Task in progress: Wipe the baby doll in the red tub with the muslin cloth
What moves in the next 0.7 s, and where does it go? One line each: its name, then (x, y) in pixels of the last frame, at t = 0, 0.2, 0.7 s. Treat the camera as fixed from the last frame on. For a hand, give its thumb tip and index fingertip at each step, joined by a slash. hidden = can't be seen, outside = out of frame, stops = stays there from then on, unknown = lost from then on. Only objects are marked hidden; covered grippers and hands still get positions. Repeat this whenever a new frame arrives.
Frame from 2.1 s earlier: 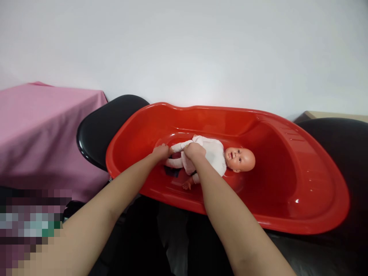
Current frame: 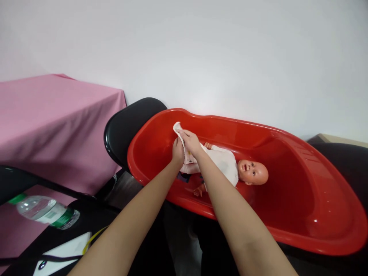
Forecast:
white muslin cloth with yellow print: (184, 143) (184, 153) (182, 148)
left hand: (180, 135)/(186, 139) (178, 135)/(185, 139) (177, 140)/(178, 140)
right hand: (182, 132)/(180, 134) (183, 143)/(178, 137) (191, 149)/(189, 141)

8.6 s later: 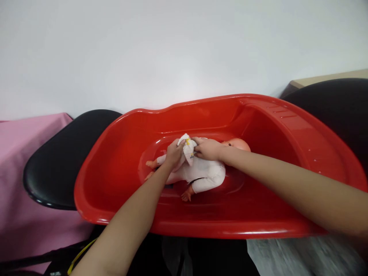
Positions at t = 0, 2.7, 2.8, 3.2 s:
white muslin cloth with yellow print: (187, 149) outside outside outside
left hand: (185, 139)/(186, 143) outside unknown
right hand: (194, 155)/(192, 153) outside unknown

